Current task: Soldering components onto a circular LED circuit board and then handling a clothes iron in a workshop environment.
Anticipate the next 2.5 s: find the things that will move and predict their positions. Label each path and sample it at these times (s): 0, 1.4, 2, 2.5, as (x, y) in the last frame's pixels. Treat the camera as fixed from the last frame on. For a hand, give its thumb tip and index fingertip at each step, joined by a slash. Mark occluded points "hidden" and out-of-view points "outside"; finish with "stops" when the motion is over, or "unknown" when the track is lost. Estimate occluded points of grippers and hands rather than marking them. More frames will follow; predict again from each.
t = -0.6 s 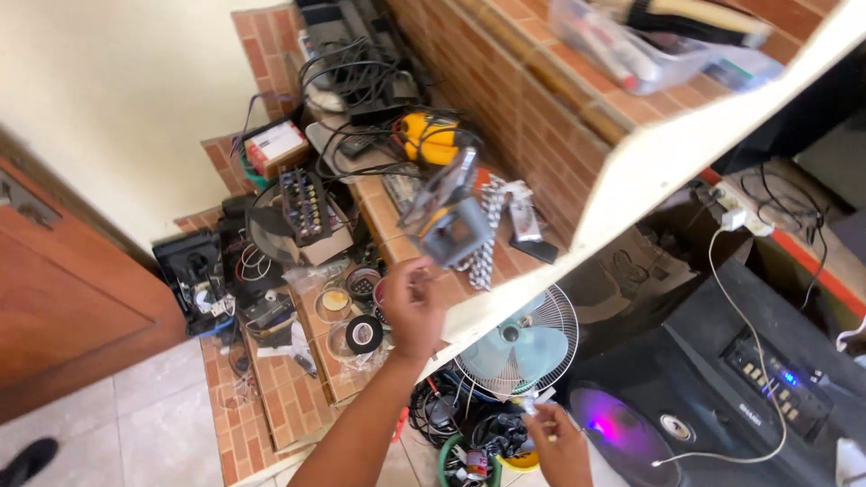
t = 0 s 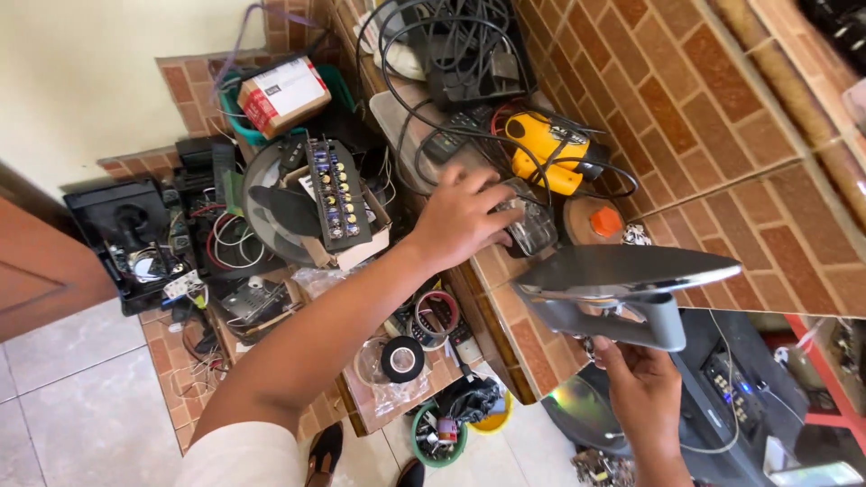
small black rectangular case: (528, 221) (539, 199) (541, 207) (541, 207)
left hand: (507, 233)/(521, 215) (523, 216)/(543, 185) (564, 335)/(557, 318) (638, 354)/(620, 320)
right hand: (602, 343)/(613, 329) (591, 337)/(598, 346) (599, 353)/(633, 313) (629, 316)/(636, 285)

